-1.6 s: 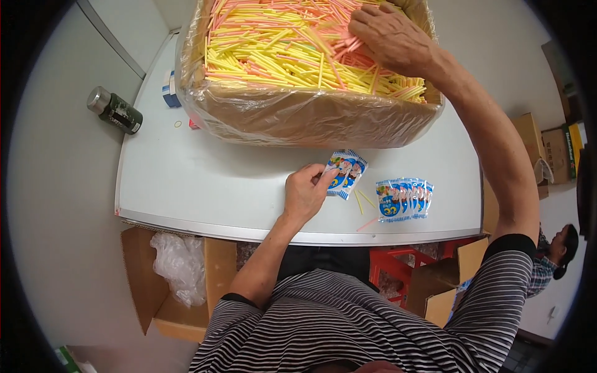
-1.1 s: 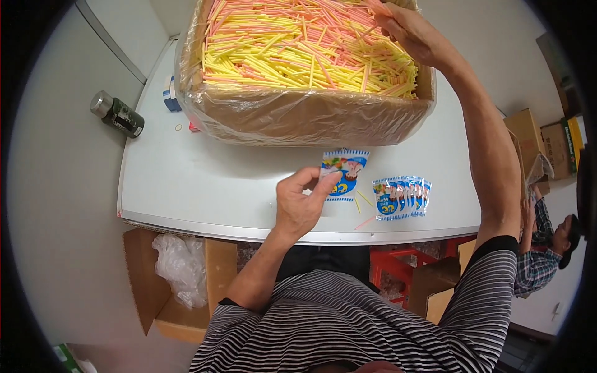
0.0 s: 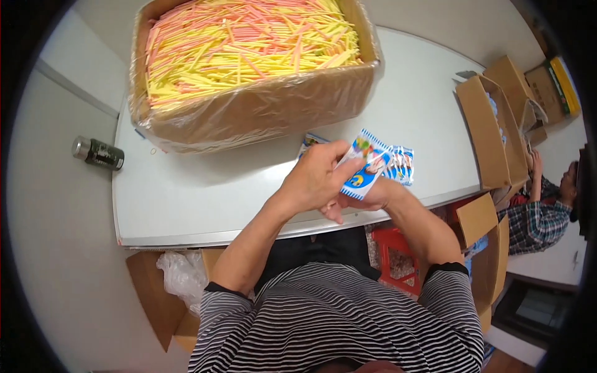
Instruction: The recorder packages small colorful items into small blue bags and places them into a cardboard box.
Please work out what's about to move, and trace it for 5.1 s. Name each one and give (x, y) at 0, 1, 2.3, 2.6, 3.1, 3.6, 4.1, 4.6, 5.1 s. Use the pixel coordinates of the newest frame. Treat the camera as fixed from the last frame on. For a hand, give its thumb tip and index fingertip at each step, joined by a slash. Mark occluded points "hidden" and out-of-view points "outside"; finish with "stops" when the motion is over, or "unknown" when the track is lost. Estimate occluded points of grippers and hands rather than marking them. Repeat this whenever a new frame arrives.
small blue printed bag: (364, 165) (313, 176) (334, 194) (327, 188) (367, 172) (360, 171) stops
small blue printed bag: (312, 144) (312, 144) (312, 144) (312, 144) (312, 144) (312, 144) (312, 157) (308, 155) (286, 136)
bunch of pink candy sticks: (341, 81) (370, 151) (349, 171) hidden hidden hidden hidden hidden hidden
bunch of pink candy sticks: hidden hidden hidden hidden hidden hidden (255, 28) (250, 5) (330, 153)
left hand: (358, 161)/(351, 166) (309, 164)/(312, 163) (335, 187)/(337, 184) (328, 182)/(332, 177) (357, 185)/(350, 176) (342, 169)/(332, 162) (311, 156)/(300, 155) (303, 152)/(301, 152) (281, 135)/(292, 133)
right hand: (327, 180)/(324, 197) (365, 142)/(353, 149) (354, 151)/(331, 166) (357, 155)/(332, 152) (363, 164)/(369, 168) (393, 128)/(394, 125) (255, 27)/(257, 17) (248, 9)/(258, 8) (329, 149)/(334, 169)

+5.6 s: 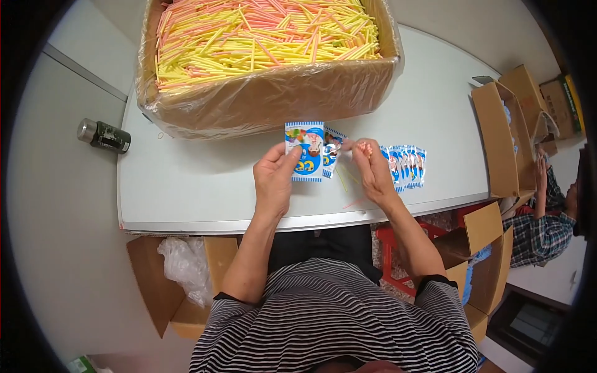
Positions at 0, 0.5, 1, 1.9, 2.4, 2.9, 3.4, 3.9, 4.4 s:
small blue printed bag: (305, 151) (328, 167) (332, 175) (339, 187) (339, 181) (375, 170) stops
small blue printed bag: (332, 152) (332, 152) (332, 152) (332, 152) (332, 152) (332, 152) (315, 150) (270, 147) (225, 143)
bunch of pink candy sticks: (365, 149) (380, 142) (373, 145) (360, 151) hidden hidden hidden hidden hidden
bunch of pink candy sticks: hidden hidden hidden hidden hidden hidden hidden (264, 14) outside
left hand: (300, 149)/(304, 145) (321, 165)/(323, 165) (325, 171)/(327, 170) (334, 178)/(336, 173) (334, 177)/(333, 167) (323, 151)/(304, 146) (318, 145)/(311, 149) (310, 150)/(308, 147) (303, 157)/(301, 153)
right hand: (354, 151)/(348, 151) (386, 128)/(372, 127) unknown

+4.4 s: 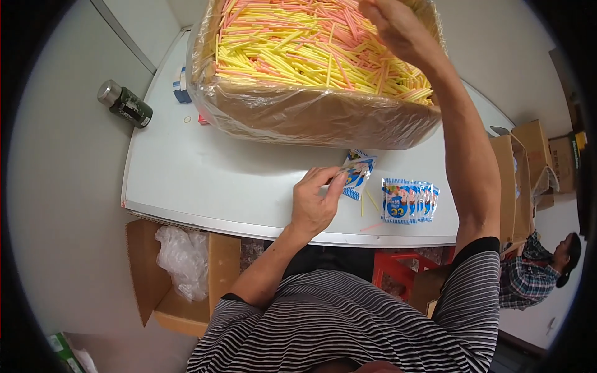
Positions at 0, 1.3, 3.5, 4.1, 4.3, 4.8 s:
small blue printed bag: (354, 168) (379, 191) (406, 200) (397, 202) stops
small blue printed bag: hidden (388, 175) (388, 175) (373, 178) (366, 175) (344, 164)
bunch of pink candy sticks: (367, 7) (422, 170) hidden hidden hidden hidden
bunch of pink and yellow candy sticks: hidden hidden hidden hidden (345, 27) (346, 10)
left hand: (342, 178)/(340, 173) (362, 182)/(361, 184) (355, 166)/(338, 160) (344, 163)/(337, 164) (346, 167)/(342, 165) (344, 176)/(342, 169)
right hand: (361, 4)/(365, 9) (424, 162)/(411, 160) (403, 190)/(403, 192) (407, 57)/(409, 53) (342, 26)/(353, 26) (344, 7)/(349, 13)

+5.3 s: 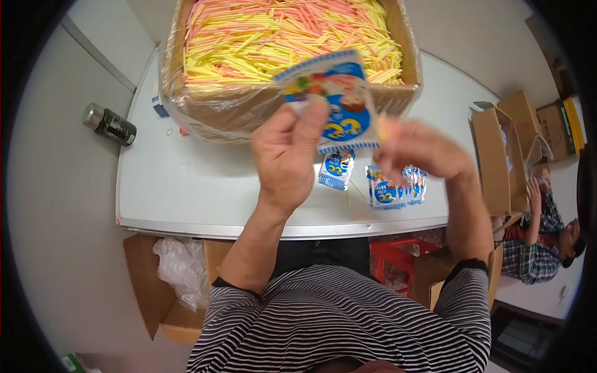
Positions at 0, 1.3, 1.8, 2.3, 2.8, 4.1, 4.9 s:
small blue printed bag: (331, 103) (386, 194) (388, 195) (391, 190) (392, 182) hidden hidden
bunch of pink and yellow candy sticks: (385, 133) (401, 153) (390, 162) (380, 168) hidden hidden hidden
stack of filled blue bags: (407, 186) (407, 186) (407, 186) (407, 186) (407, 186) (394, 182) (413, 182)
left hand: (319, 113)/(336, 110) (350, 185)/(352, 187) (356, 188)/(356, 191) (356, 185)/(357, 178) (345, 174)/(344, 170) (390, 191)/(384, 186) (407, 196)/(412, 168)
right hand: (382, 134)/(379, 153) (408, 141)/(393, 143) (394, 152)/(380, 159) (386, 152)/(368, 163) (365, 177)/(363, 166) (388, 178)/(408, 183) (412, 196)/(429, 169)

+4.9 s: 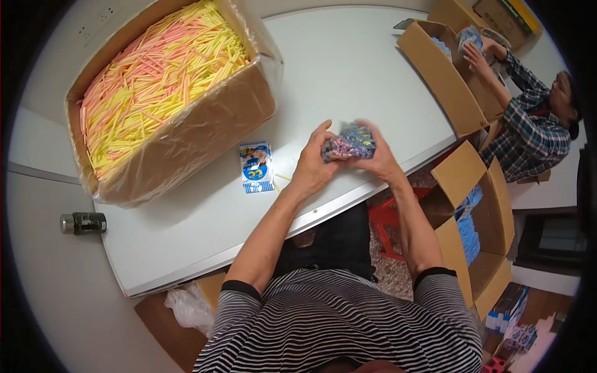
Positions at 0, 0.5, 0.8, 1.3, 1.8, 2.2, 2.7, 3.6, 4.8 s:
stack of filled blue bags: (349, 145) (361, 136) (374, 140) (376, 144) (420, 162) (516, 236) (480, 230) (488, 213) (475, 209)
left hand: (346, 162)/(337, 132) (350, 164)/(338, 120) (345, 161)/(343, 134) (342, 158)/(337, 128) (355, 169)/(346, 112) (463, 234)/(478, 169) (443, 218)/(434, 207) (464, 235)/(472, 227) (452, 220)/(450, 215)
right hand: (352, 160)/(360, 123) (351, 160)/(358, 128) (343, 155)/(353, 128) (336, 158)/(343, 133) (336, 173)/(357, 131) (462, 227)/(483, 202) (449, 239)/(454, 222) (451, 226)/(463, 203) (467, 203)/(460, 203)

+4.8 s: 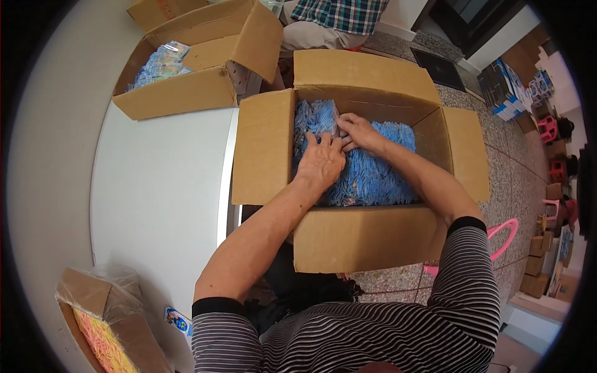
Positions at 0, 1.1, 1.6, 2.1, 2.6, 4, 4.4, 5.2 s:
open cardboard box of blue bags: (359, 160) (359, 160) (385, 178) (378, 177) (373, 164) (362, 163) stops
small handful of blue bags: hidden hidden hidden hidden hidden hidden (332, 197) (384, 139)
left hand: (336, 161)/(332, 156) (334, 171)/(337, 147) (313, 190)/(296, 160) (312, 185)/(282, 159) (298, 177)/(284, 157) (312, 188)/(319, 169) (313, 184)/(312, 174) (353, 145)/(352, 138)
right hand: (338, 118)/(336, 122) (360, 126)/(362, 127) (471, 195)/(480, 183) (458, 177)/(475, 164) (396, 129)/(386, 135) (362, 153)/(361, 132) (345, 198)/(330, 192) (391, 144)/(386, 134)

